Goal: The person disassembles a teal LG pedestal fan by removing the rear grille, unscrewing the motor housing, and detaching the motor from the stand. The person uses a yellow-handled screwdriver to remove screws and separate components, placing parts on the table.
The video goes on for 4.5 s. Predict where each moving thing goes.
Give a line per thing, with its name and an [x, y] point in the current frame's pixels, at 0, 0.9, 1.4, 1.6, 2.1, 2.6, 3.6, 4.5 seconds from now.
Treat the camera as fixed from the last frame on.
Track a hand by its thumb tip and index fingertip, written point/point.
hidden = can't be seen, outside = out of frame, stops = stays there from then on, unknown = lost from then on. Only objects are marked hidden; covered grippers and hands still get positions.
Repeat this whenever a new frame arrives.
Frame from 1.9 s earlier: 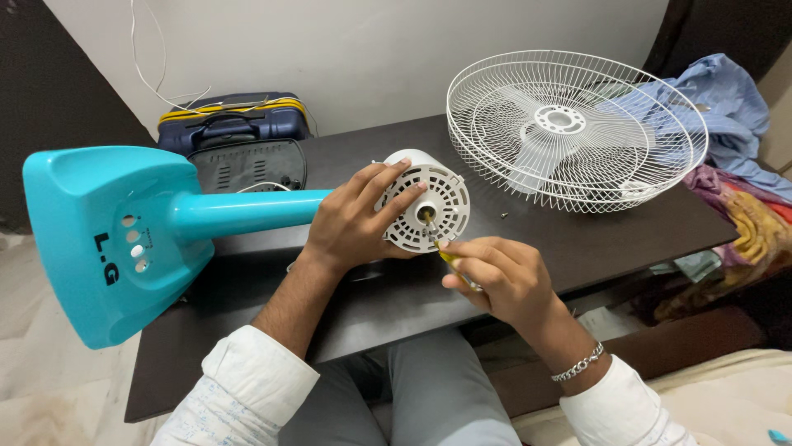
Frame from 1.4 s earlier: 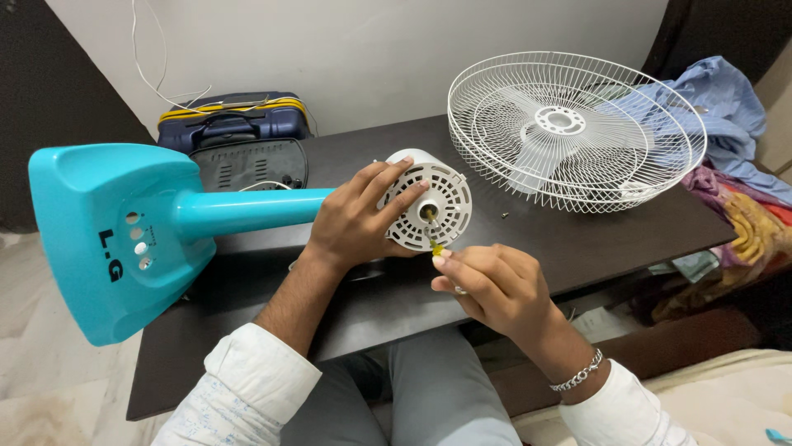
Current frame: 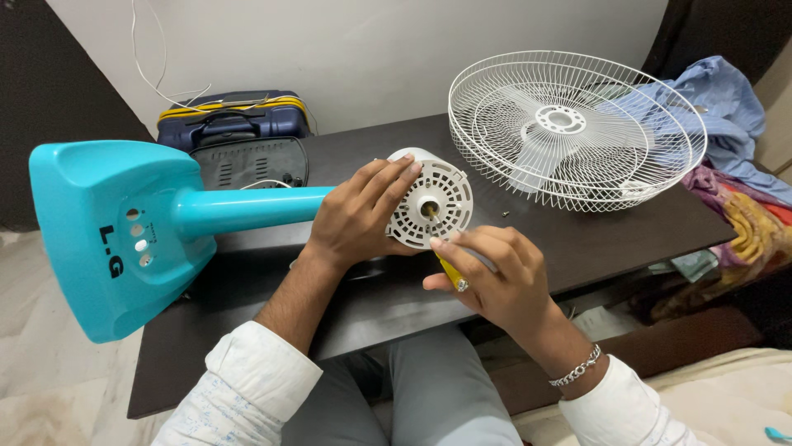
yellow-handled screwdriver: [448, 266] [440, 251] [449, 243] [453, 250] [451, 264] [470, 240] [450, 231] [453, 234]
right hand: [427, 276]/[440, 243] [433, 272]/[446, 257] [441, 258]/[458, 248] [453, 255]/[458, 244] [443, 269]/[450, 254] [444, 242]/[458, 231] [428, 234]/[442, 219] [428, 237]/[446, 222]

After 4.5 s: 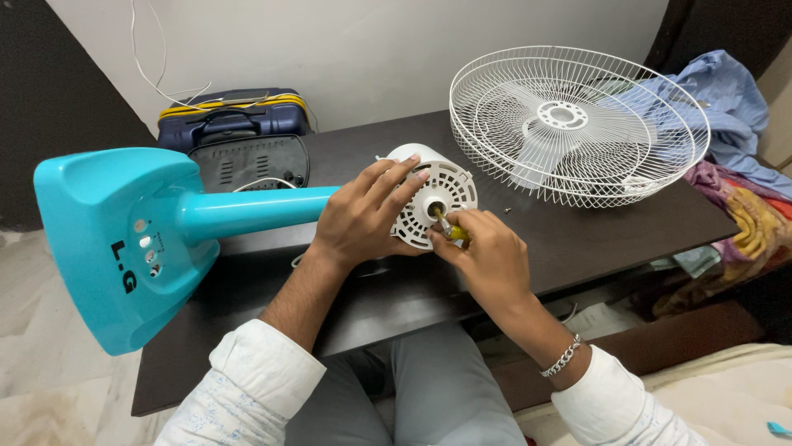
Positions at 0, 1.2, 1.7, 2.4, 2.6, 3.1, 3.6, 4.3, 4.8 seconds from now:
yellow-handled screwdriver: [455, 232] [466, 235] [505, 234] [466, 280] [462, 275] [457, 270] [455, 267] [490, 261] [451, 248]
left hand: [433, 239]/[425, 170] [433, 244]/[426, 180] [438, 252]/[415, 174] [441, 244]/[402, 175] stops
right hand: [431, 235]/[448, 220] [430, 240]/[446, 222] [472, 211]/[484, 220] [469, 234]/[448, 233] [459, 236]/[445, 233] [442, 236]/[441, 228] [435, 235]/[439, 230] [447, 250]/[458, 243] [431, 240]/[430, 217]

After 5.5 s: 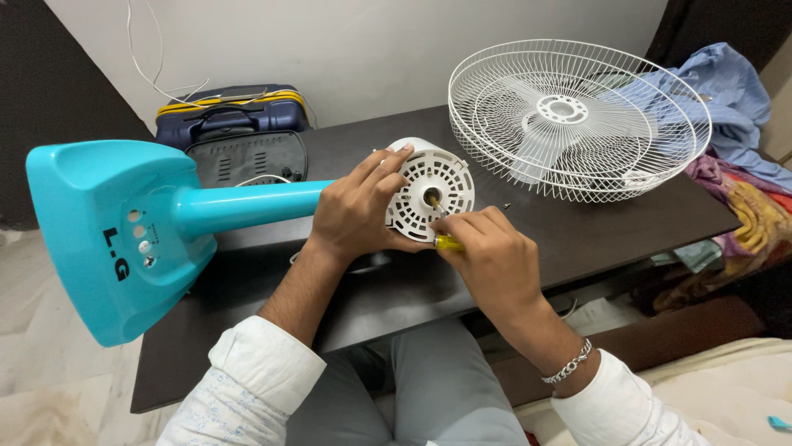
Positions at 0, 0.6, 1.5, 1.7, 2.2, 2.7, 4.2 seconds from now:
yellow-handled screwdriver: [452, 244] [531, 218] [512, 212] [520, 207] [505, 219] [502, 209] [484, 211]
small metal screw: [433, 224] [511, 201] hidden hidden hidden hidden hidden
right hand: [438, 245]/[438, 224] [515, 210]/[512, 199] [523, 217]/[507, 196] [521, 211]/[514, 190] [501, 221]/[507, 197] [487, 207]/[503, 184] [461, 203]/[473, 193]

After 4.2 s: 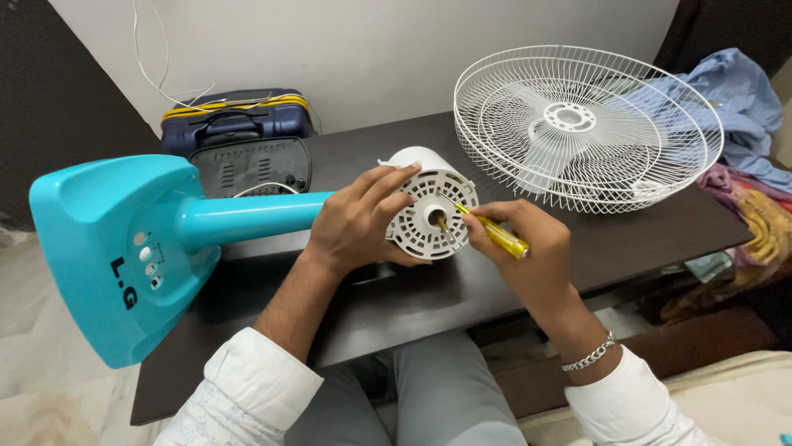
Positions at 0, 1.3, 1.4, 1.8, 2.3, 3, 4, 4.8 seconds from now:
yellow-handled screwdriver: [490, 229] [488, 218] [494, 223] [490, 233] [494, 237] [468, 213] stops
right hand: [467, 221]/[479, 211] [460, 209]/[480, 207] [466, 212]/[490, 213] [469, 230]/[494, 225] [471, 230]/[494, 229] [450, 222]/[491, 203] [456, 221]/[481, 182] [452, 226]/[459, 193]

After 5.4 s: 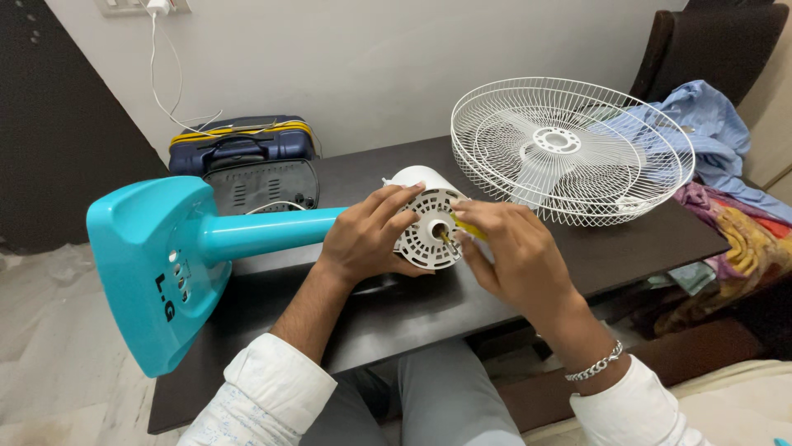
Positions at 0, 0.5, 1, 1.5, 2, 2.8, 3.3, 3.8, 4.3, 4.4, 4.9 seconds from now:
right hand: [458, 234]/[465, 212] [470, 228]/[483, 197] [459, 231]/[471, 217] [472, 237]/[488, 230] [472, 241]/[485, 230] [472, 240]/[482, 227] [470, 242]/[477, 224] [470, 246]/[474, 225] [465, 243]/[472, 224] [466, 243]/[472, 224] [466, 223]/[482, 182]

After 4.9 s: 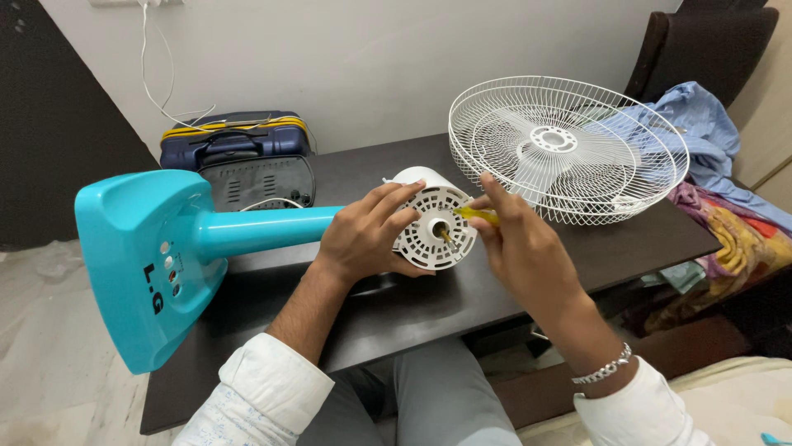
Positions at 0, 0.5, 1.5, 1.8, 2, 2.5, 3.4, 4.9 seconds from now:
teal LG fan stand with white motor: [254, 229] [254, 229] [253, 230] [252, 230] [253, 229] [254, 228] [254, 207] [268, 222]
yellow-handled screwdriver: [475, 214] [467, 222] [469, 214] [463, 214] [463, 221] [469, 212] [444, 127] [439, 129]
left hand: [435, 269]/[414, 207] [436, 267]/[413, 207] [433, 267]/[413, 206] [436, 267]/[413, 204] [435, 266]/[412, 204] [436, 265]/[411, 203] [426, 233]/[411, 144] [416, 146]/[409, 110]
right hand: [468, 220]/[486, 180] [451, 225]/[467, 193] [461, 227]/[460, 189] [456, 229]/[452, 196] [451, 234]/[457, 207] [470, 224]/[465, 191] [429, 131]/[435, 86] [433, 99]/[415, 91]

